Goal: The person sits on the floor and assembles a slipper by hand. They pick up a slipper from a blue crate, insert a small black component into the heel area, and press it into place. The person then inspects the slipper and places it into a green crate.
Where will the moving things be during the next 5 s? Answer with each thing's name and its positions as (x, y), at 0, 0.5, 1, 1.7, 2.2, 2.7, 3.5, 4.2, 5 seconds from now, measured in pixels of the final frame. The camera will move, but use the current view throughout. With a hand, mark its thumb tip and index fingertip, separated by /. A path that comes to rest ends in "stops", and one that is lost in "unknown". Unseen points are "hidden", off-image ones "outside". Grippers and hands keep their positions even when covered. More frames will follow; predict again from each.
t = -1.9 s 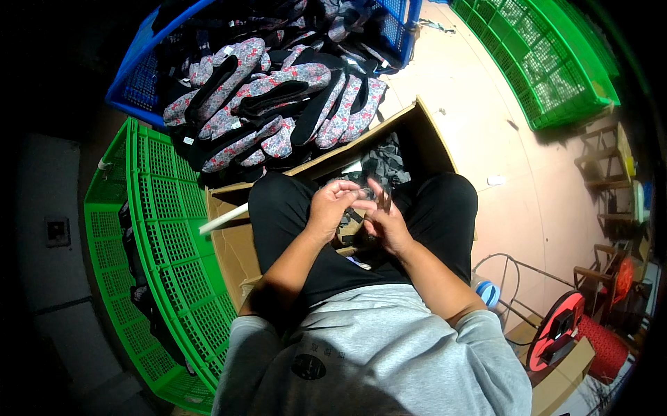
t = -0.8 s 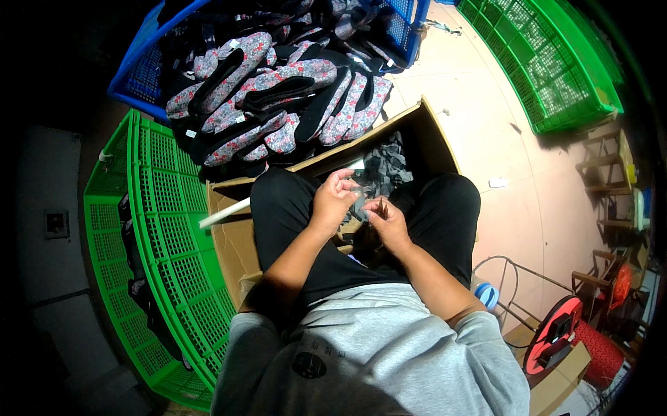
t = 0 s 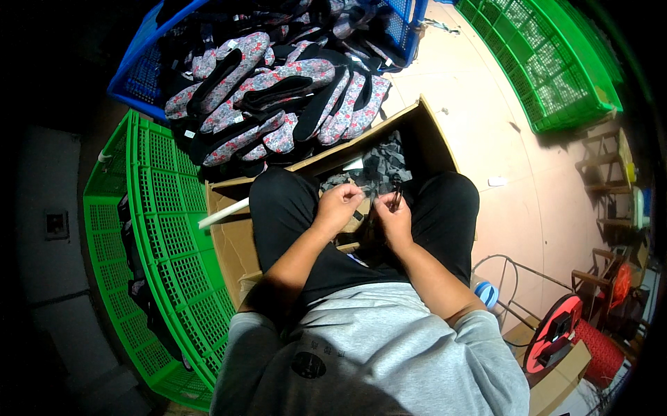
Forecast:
small dark scissors: (396, 200) (394, 200) (391, 203) (399, 194) (413, 197) (396, 204) (396, 200) (392, 197) (392, 196)
small grey fabric strip: (369, 192) (371, 196) (373, 201) (375, 194) (382, 194) (368, 195) (372, 194) (370, 196) (373, 203)
left hand: (362, 197)/(362, 198) (366, 199)/(365, 205) (370, 203)/(366, 208) (357, 191)/(357, 197) (355, 201)/(350, 189) (361, 194)/(364, 196) (367, 200)/(368, 193) (364, 198)/(367, 191) (364, 202)/(371, 195)
right hand: (376, 201)/(380, 202) (374, 202)/(379, 204) (373, 204)/(377, 205) (382, 197)/(383, 199) (392, 192)/(393, 188) (373, 207)/(374, 203) (377, 201)/(378, 198) stops

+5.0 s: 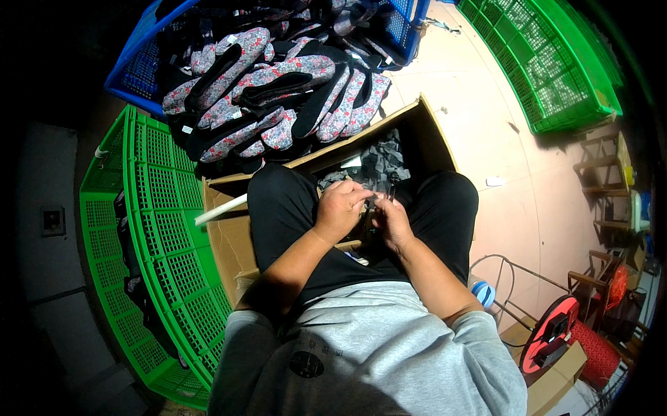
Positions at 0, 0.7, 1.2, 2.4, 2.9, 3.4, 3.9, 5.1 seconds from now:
left hand: (362, 200)/(369, 193) (365, 204)/(372, 196) (362, 202)/(370, 193) (362, 192)/(361, 189) (361, 193)/(358, 189) (360, 192)/(356, 188) (362, 194)/(361, 191) (366, 198)/(365, 193)
right hand: (378, 200)/(372, 196) (378, 199)/(373, 197) (386, 192)/(377, 199) (385, 194)/(382, 189) (385, 199)/(391, 178) (375, 205)/(382, 178) stops

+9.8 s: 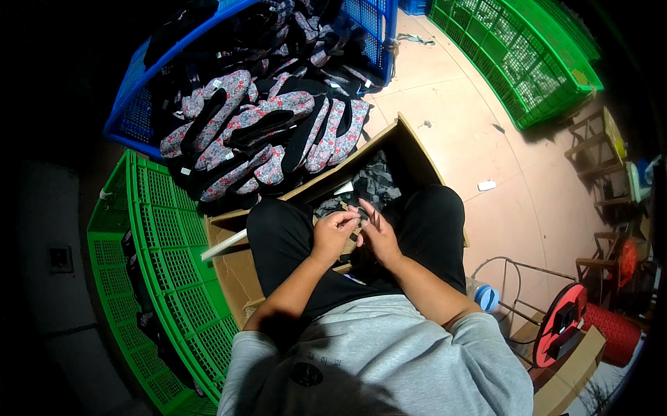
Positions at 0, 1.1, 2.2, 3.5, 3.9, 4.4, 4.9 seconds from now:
left hand: (355, 221)/(357, 216) (358, 222)/(359, 214) (350, 220)/(347, 203) (351, 220)/(348, 205) (348, 220)/(344, 203) (347, 217)/(342, 201) (352, 220)/(347, 202)
right hand: (364, 220)/(362, 201) (369, 215)/(366, 211) (362, 219)/(363, 219) stops

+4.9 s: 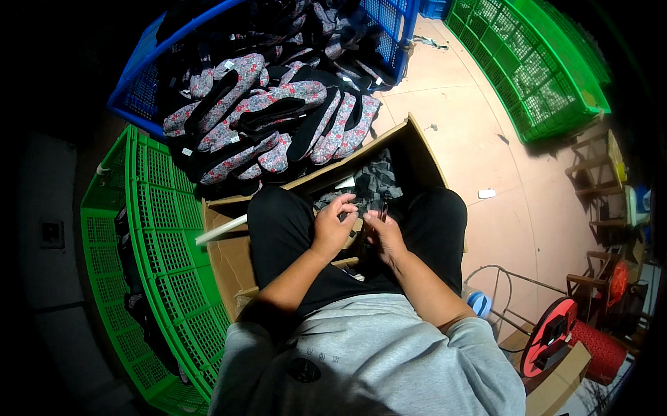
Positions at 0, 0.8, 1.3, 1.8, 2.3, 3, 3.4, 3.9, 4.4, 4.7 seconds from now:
left hand: (355, 215)/(352, 197) (355, 214)/(352, 196) (348, 210)/(343, 197) (350, 210)/(345, 192) (353, 213)/(351, 196) (352, 211)/(354, 200) (355, 214)/(361, 202) (363, 220)/(370, 206) (358, 213)/(350, 188) (360, 213)/(361, 203)
right hand: (367, 214)/(369, 218) (367, 216)/(370, 214) (381, 208)/(378, 210) (378, 209)/(372, 206) (375, 211)/(366, 202) (373, 214)/(363, 203) (375, 215)/(365, 198) (380, 215)/(369, 192) (383, 211)/(373, 191) (388, 205)/(375, 192)

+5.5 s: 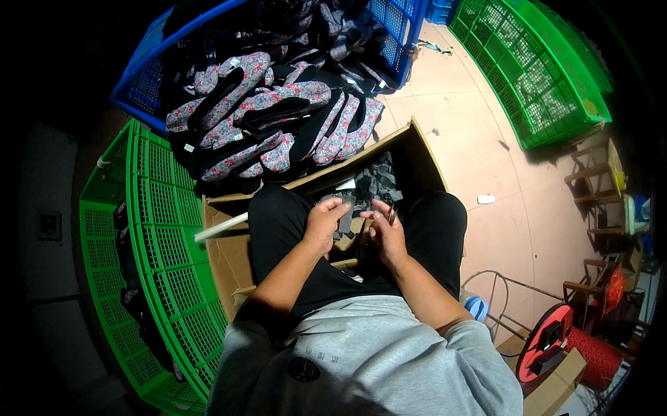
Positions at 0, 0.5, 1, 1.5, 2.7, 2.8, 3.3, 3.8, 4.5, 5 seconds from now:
small dark scissors: (392, 215) (368, 231) (375, 226) (385, 218) (382, 221) (384, 220) stops
small grey fabric strip: (345, 218) (349, 223) (354, 220) (360, 215) (359, 220) (360, 219) (360, 218) (361, 218) (365, 212) (366, 212)
left hand: (347, 206)/(348, 205) (350, 208)/(351, 207) (352, 210)/(354, 209) (354, 215)/(358, 207) (350, 214)/(353, 210) (350, 216)/(354, 210) (353, 219)/(357, 215) (353, 218)/(358, 215) (357, 214)/(357, 210) (363, 219)/(359, 213)
right hand: (375, 214)/(372, 201) (355, 235)/(353, 222) (358, 226)/(363, 222) (366, 220)/(368, 217) (363, 223)/(362, 222) (365, 222)/(364, 220) (367, 220)/(366, 220) (366, 218)/(367, 216) (372, 215)/(375, 212) (368, 218)/(374, 213)

